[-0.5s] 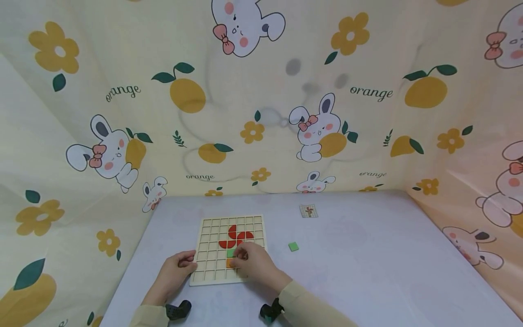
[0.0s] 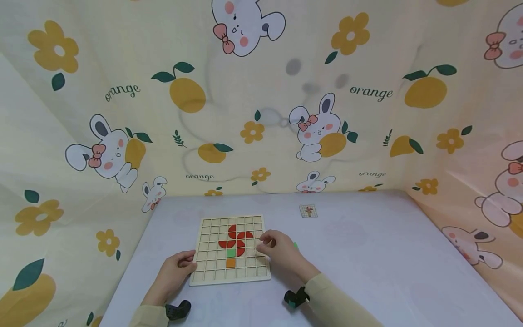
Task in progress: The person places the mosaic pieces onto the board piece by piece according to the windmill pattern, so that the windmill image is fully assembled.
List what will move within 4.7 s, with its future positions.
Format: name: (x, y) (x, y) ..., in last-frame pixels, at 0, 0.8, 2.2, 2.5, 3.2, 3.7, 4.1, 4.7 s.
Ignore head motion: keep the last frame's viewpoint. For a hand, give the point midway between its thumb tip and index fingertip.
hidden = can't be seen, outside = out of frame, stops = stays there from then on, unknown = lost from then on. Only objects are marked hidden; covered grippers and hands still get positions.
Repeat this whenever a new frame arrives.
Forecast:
green square mosaic tile: (295, 245) (295, 245) (293, 246) (291, 246) (259, 255) (234, 270) (231, 272) (229, 274)
right hand: (263, 244) (294, 242) (298, 247) (298, 245) (266, 253) (242, 266) (237, 270) (236, 271)

